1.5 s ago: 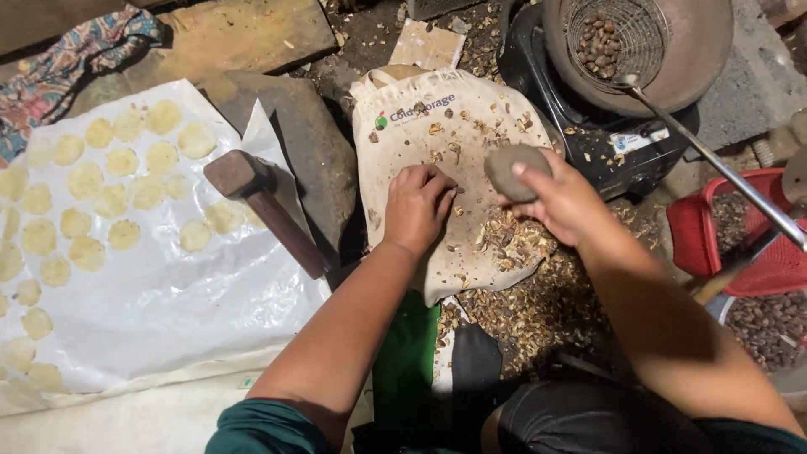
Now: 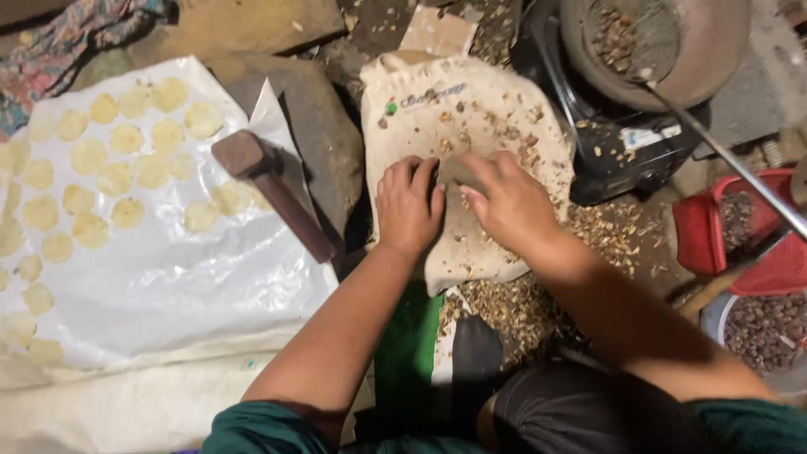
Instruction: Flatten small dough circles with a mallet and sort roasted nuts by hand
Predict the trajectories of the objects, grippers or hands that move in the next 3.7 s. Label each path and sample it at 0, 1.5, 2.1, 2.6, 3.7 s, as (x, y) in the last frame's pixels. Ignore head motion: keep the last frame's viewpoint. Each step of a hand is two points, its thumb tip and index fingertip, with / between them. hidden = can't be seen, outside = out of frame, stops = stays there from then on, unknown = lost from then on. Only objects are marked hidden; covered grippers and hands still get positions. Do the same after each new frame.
round grey stone: (462, 174) (467, 157) (442, 183) (454, 161) (430, 171)
left hand: (445, 189)/(439, 165) (427, 188)/(432, 172) (418, 192)/(419, 175) (420, 184)/(418, 175) (405, 188)/(405, 171)
right hand: (468, 188)/(466, 153) (466, 180)/(466, 145) (445, 201)/(434, 169) (453, 180)/(458, 148) (429, 188)/(425, 157)

